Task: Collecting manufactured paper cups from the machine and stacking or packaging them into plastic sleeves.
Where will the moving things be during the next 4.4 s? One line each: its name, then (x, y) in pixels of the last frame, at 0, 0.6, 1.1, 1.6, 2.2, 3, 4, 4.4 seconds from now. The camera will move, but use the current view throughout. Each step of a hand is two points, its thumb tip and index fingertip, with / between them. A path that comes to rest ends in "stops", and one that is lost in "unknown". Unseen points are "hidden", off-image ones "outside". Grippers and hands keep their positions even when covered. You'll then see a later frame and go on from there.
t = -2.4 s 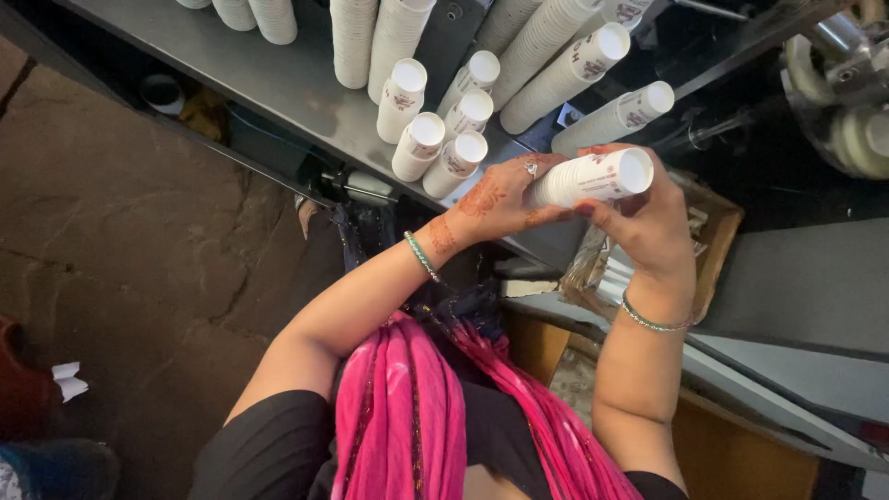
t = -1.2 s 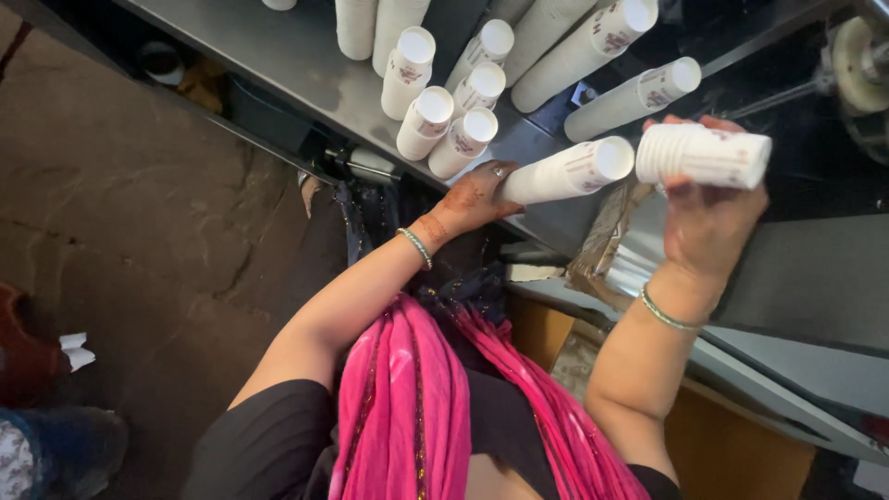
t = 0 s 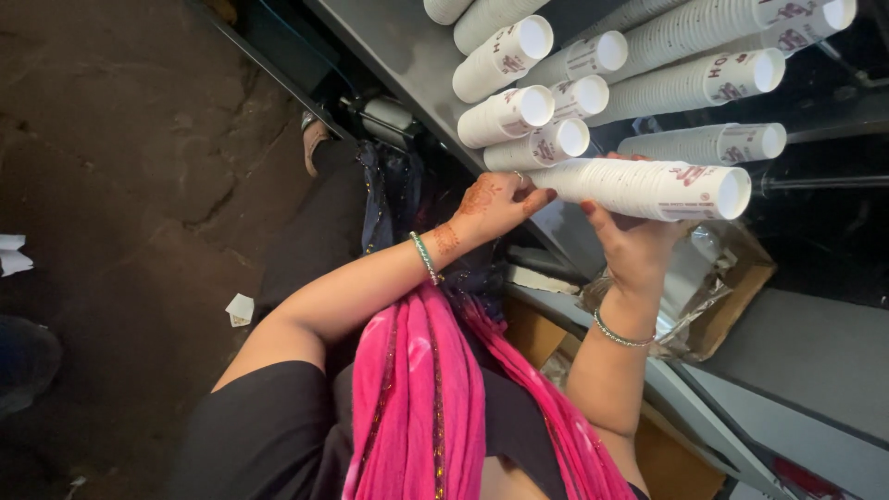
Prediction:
stack of white printed paper cups: (632, 187) (695, 227) (589, 202) (604, 209) (610, 170) (629, 139) stops
medium stack of white paper cups: (702, 146) (702, 146) (702, 146) (702, 146) (735, 139) (600, 204) (590, 175) (579, 174)
left hand: (552, 196)/(529, 200) (542, 206)/(517, 217) (549, 209)/(521, 217) (570, 220)/(548, 225) (576, 195)/(553, 202) (557, 220)/(556, 179) (548, 194)/(530, 202) (542, 191)/(529, 205)
right hand: (586, 202)/(642, 162) (621, 236)/(670, 190) (552, 226)/(567, 191) (581, 231)/(613, 192) (763, 137)/(823, 124) (589, 230)/(632, 187) (566, 187)/(608, 158) (561, 186)/(609, 161)

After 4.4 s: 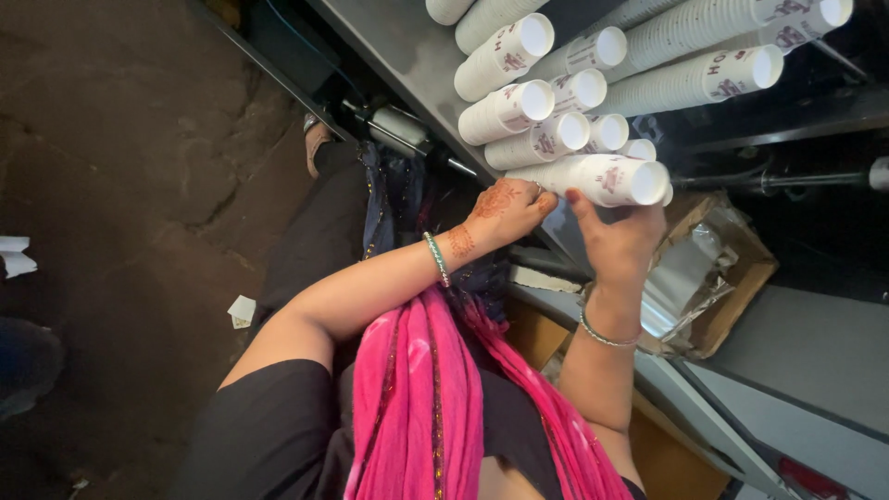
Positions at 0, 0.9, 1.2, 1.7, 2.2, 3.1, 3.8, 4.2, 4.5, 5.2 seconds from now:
medium stack of white paper cups: (589, 181) (607, 134) stops
tall stack of white paper cups: (688, 82) (742, 69) (743, 142) (681, 218) (648, 176) (653, 169) (592, 221) (594, 202) (605, 206) (630, 172)
left hand: (551, 197)/(537, 211) (559, 202)/(553, 203) (561, 202)/(558, 202) (576, 229)/(586, 194) (535, 190)/(519, 187) (556, 182)/(540, 196) (526, 206)/(513, 211) (552, 206)/(531, 216) (575, 214)/(552, 224) (577, 225)/(570, 223)
right hand: (571, 193)/(619, 168) (698, 89)/(788, 50) (709, 164)/(782, 126) (630, 241)/(674, 206) (589, 192)/(640, 162) (583, 179)/(632, 154) (563, 232)/(590, 200) (561, 223)/(577, 194) (597, 231)/(628, 183) (634, 250)/(679, 226)

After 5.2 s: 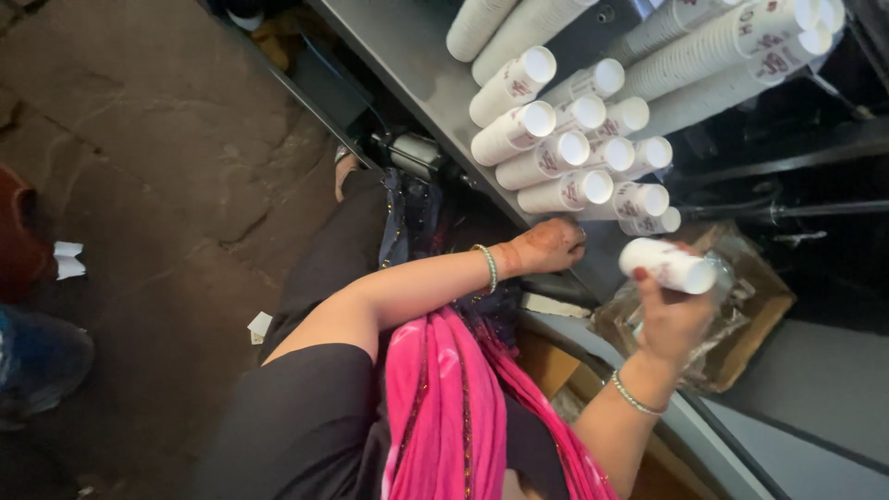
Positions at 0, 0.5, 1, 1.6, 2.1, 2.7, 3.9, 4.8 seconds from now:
tall stack of white paper cups: (625, 203) (625, 203) (625, 203) (625, 203) (625, 203) (625, 203) (625, 203) (642, 184)
short stack of white paper cups: (667, 265) (586, 250) (591, 240) (595, 226) (595, 226) (595, 226) (579, 216) (587, 205)
long stack of white paper cups: (479, 25) (479, 25) outside (562, 258) (559, 290) (571, 292) (509, 291) (509, 292)
left hand: (582, 249)/(575, 247) (456, 69)/(457, 63) (468, 53)/(449, 11) (481, 287)/(479, 249) (526, 291)/(530, 306) (536, 316)/(527, 294) (517, 303)/(510, 282) (519, 304)/(507, 281)
right hand: (635, 270)/(678, 248) (562, 254)/(593, 242) (569, 246)/(600, 239) (618, 278)/(616, 230) (594, 281)/(598, 257) (571, 303)/(590, 263) (581, 241)/(596, 211) (603, 217)/(622, 184)

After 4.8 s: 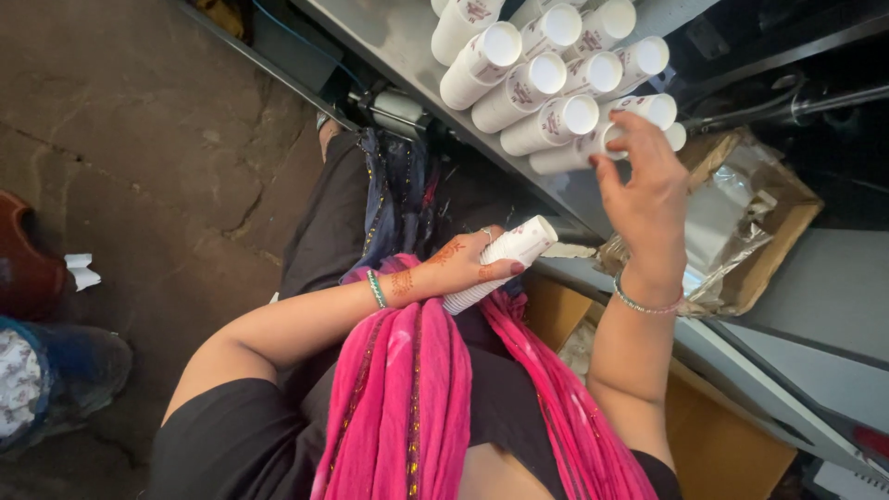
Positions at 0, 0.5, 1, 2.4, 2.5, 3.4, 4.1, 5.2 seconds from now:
tall stack of white paper cups: (639, 114) (665, 108) stops
short stack of white paper cups: (576, 150) (616, 119) stops
long stack of white paper cups: (500, 262) (510, 264) (501, 263) (550, 223) (556, 224) (538, 220) (546, 230) (572, 229)
left hand: (519, 269)/(507, 244) (525, 285)/(512, 248) (518, 278)/(505, 243) (529, 260)/(535, 213) (533, 257)/(540, 210) (541, 215)/(542, 216) (542, 218)/(549, 237) (539, 208)/(544, 236)
right hand: (597, 160)/(613, 118) (565, 240)/(576, 223) (671, 175)/(713, 160) (635, 208)/(653, 174) (626, 218)/(613, 194) (688, 159)/(736, 140) (691, 189)/(725, 163) (628, 233)/(646, 190)

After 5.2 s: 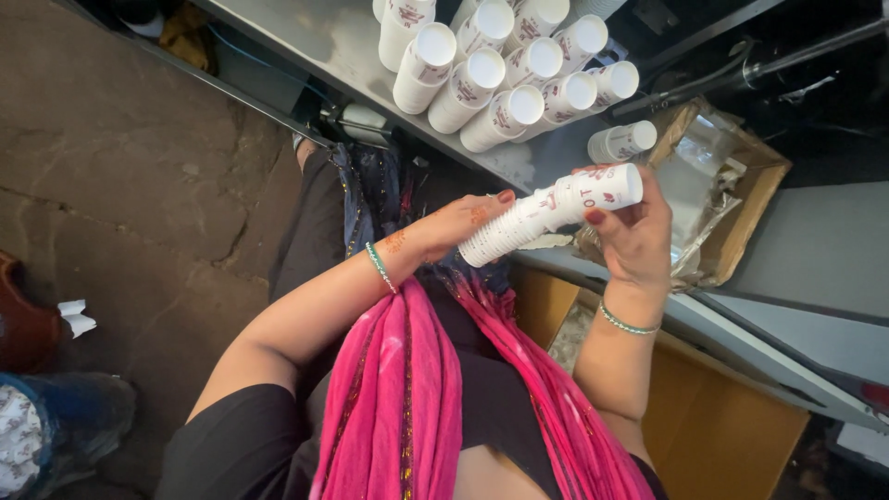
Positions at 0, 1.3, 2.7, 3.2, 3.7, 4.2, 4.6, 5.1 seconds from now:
long stack of white paper cups: (542, 217) (551, 210) (557, 208) (535, 198) (576, 193) (531, 193) (527, 192) (535, 192)
left hand: (509, 199)/(519, 227) (523, 242)/(516, 206) (521, 240)/(514, 191) (525, 221)/(516, 177) (548, 225)/(546, 184) (529, 214)/(522, 174) (524, 214)/(516, 173) (533, 218)/(526, 165)
right hand: (592, 215)/(607, 170) (575, 225)/(600, 184) (591, 215)/(618, 184) (659, 179)/(703, 142) (612, 201)/(641, 166) (675, 144)/(731, 122) (663, 137)/(712, 115) (658, 175)/(711, 153)

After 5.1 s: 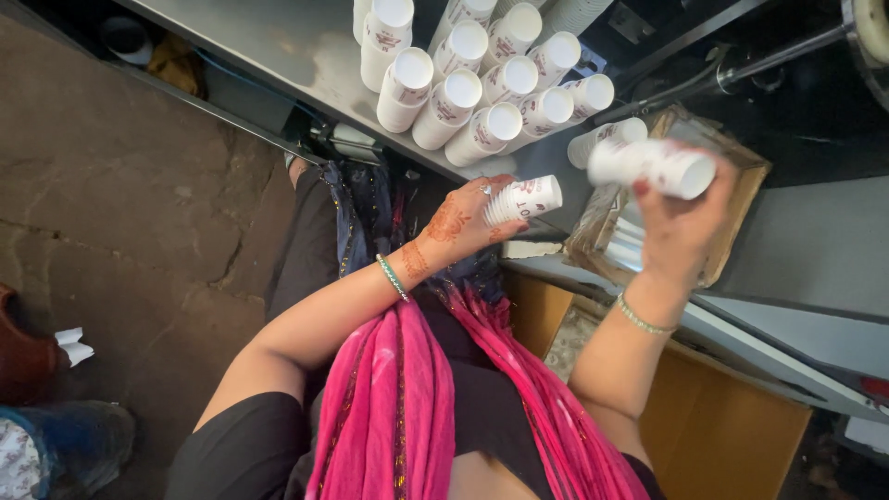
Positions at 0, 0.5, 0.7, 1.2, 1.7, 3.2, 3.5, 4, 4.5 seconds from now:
long stack of white paper cups: (521, 201) (525, 202) (540, 204) (515, 201) (526, 204) (526, 210) (537, 212) (521, 214) (521, 214)
left hand: (520, 227)/(510, 176) (522, 230)/(513, 177) (526, 231)/(519, 181) (518, 227)/(508, 173) (527, 232)/(516, 177) (514, 246)/(525, 206) (519, 248)/(526, 216) stops
right hand: (636, 180)/(685, 158) (644, 199)/(667, 157) (566, 218)/(588, 180) (660, 165)/(718, 146) (611, 215)/(626, 173) (656, 186)/(683, 148) (552, 232)/(560, 187) (605, 223)/(636, 177) (631, 213)/(666, 172)

